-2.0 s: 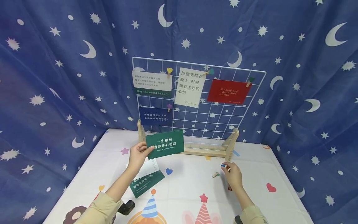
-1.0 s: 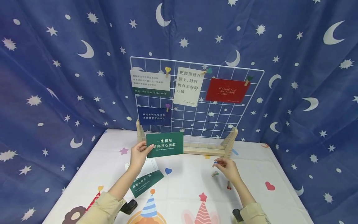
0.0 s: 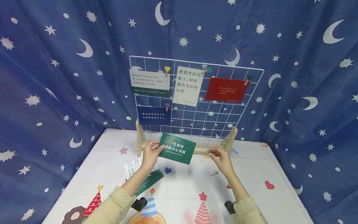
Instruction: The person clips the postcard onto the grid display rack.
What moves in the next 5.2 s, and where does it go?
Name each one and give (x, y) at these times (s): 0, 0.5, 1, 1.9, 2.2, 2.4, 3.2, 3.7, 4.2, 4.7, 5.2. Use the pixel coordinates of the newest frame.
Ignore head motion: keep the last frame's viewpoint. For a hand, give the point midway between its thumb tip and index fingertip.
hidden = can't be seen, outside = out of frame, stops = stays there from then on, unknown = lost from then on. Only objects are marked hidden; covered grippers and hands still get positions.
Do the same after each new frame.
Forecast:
green postcard with white text: (177, 149) (178, 152) (183, 144) (186, 128) (187, 124) (187, 123) (189, 118) (190, 116) stops
wooden clip with blue heart: (208, 152) (210, 149) (210, 147) (210, 135) (208, 128) (209, 124) (212, 109) stops
left hand: (162, 144) (163, 142) (167, 144) (171, 130) (172, 126) (173, 125) (175, 120) stops
right hand: (208, 152) (210, 148) (210, 147) (210, 133) (210, 125) (211, 121) (214, 107) (213, 106) (211, 106) (212, 106) (213, 108)

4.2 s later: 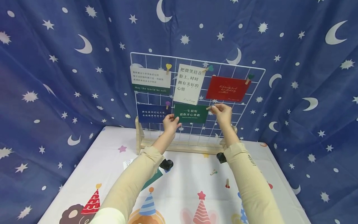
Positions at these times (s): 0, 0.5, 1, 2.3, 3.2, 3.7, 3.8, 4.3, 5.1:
left hand: (177, 116) (174, 118) (175, 117) (170, 121) (155, 129) (146, 134) (144, 135) (130, 147) (128, 158)
right hand: (211, 106) (212, 105) (214, 107) (215, 117) (216, 130) (217, 143) (217, 146) (223, 162) (228, 174)

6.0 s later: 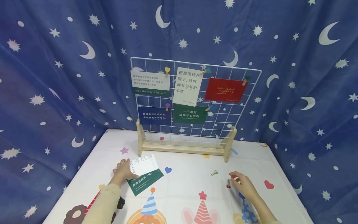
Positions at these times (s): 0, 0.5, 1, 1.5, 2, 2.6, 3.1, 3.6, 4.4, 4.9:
white postcard with purple characters: (143, 166) (142, 165) (143, 165) (144, 166) (151, 166) (155, 163) (159, 163) (164, 162) (177, 151) (179, 147)
wooden clip with red heart: (228, 184) (228, 184) (228, 184) (228, 184) (228, 184) (228, 184) (228, 184) (228, 183) (227, 182) (227, 174)
left hand: (133, 168) (133, 170) (133, 168) (134, 166) (139, 163) (145, 164) (150, 158) (156, 152) (169, 143) (171, 140)
right hand: (230, 177) (230, 179) (229, 179) (228, 180) (229, 180) (229, 182) (228, 181) (228, 181) (229, 185) (228, 176)

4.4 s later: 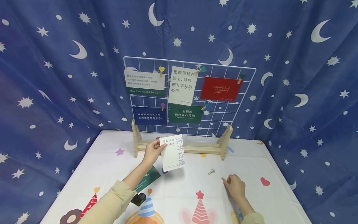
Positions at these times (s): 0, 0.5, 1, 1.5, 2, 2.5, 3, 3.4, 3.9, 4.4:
white postcard with purple characters: (172, 152) (174, 150) (176, 149) (177, 150) (179, 150) (182, 149) (188, 153) (192, 145) (203, 144) (211, 136)
wooden clip with red heart: (224, 180) (224, 172) (220, 162) (220, 159) (219, 162) (220, 162) (222, 159) (225, 158) (231, 145) (236, 129)
left hand: (166, 144) (167, 141) (169, 139) (170, 141) (172, 140) (174, 139) (182, 140) (187, 137) (196, 135) (203, 128)
right hand: (226, 183) (225, 175) (219, 162) (221, 156) (218, 160) (218, 162) (221, 159) (224, 157) (232, 144) (237, 130)

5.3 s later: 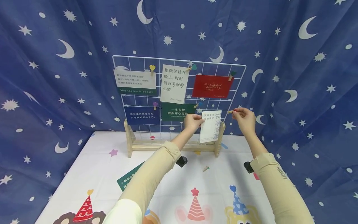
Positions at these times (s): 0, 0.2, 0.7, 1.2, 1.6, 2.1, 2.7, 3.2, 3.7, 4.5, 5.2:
wooden clip with red heart: (231, 112) (229, 109) (229, 107) (226, 107) stops
left hand: (203, 118) (204, 115) (206, 115) (206, 115) (205, 115) (203, 117) (206, 121) (206, 119) (205, 120) (205, 130) (196, 137)
right hand: (233, 111) (232, 107) (230, 105) (227, 105) (225, 106) (224, 107) (224, 107) (224, 107) (224, 107) (227, 108) (226, 112)

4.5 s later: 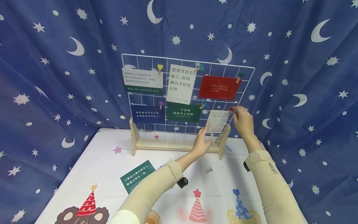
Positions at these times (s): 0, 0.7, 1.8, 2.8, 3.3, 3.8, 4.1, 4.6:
left hand: (210, 132) (201, 138) (171, 135) (140, 135) (127, 148) (129, 161) (128, 165) (131, 170)
right hand: (234, 110) (232, 114) (225, 129) (225, 142) (223, 151) (218, 157) (216, 161) (213, 166)

